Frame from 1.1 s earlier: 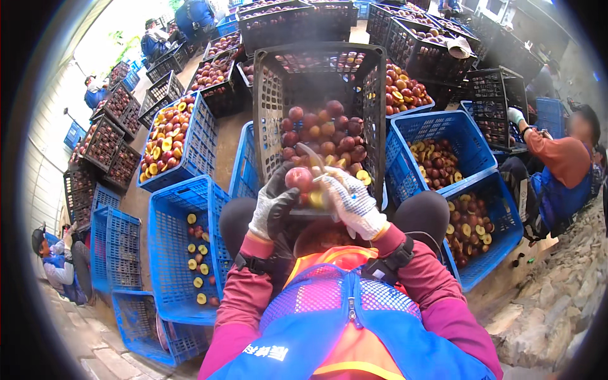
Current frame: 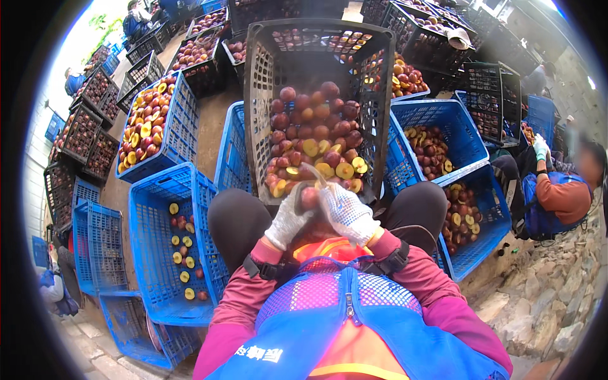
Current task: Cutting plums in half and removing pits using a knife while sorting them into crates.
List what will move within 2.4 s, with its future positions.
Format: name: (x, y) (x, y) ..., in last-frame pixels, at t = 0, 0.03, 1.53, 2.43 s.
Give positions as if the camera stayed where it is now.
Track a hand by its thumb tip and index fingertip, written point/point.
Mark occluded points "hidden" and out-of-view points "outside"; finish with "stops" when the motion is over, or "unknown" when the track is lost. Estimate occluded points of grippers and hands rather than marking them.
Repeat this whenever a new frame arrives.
red plum: (310, 197) (311, 198) (326, 190) (317, 188)
small curved knife: (314, 174) (316, 175) (337, 200) (325, 198)
left hand: (319, 209)/(311, 183) (321, 212)/(312, 185) (328, 202)/(327, 182) (321, 195)/(313, 180)
right hand: (321, 199)/(325, 193) (323, 201)/(328, 196) (344, 221)/(349, 216) (333, 217)/(339, 217)

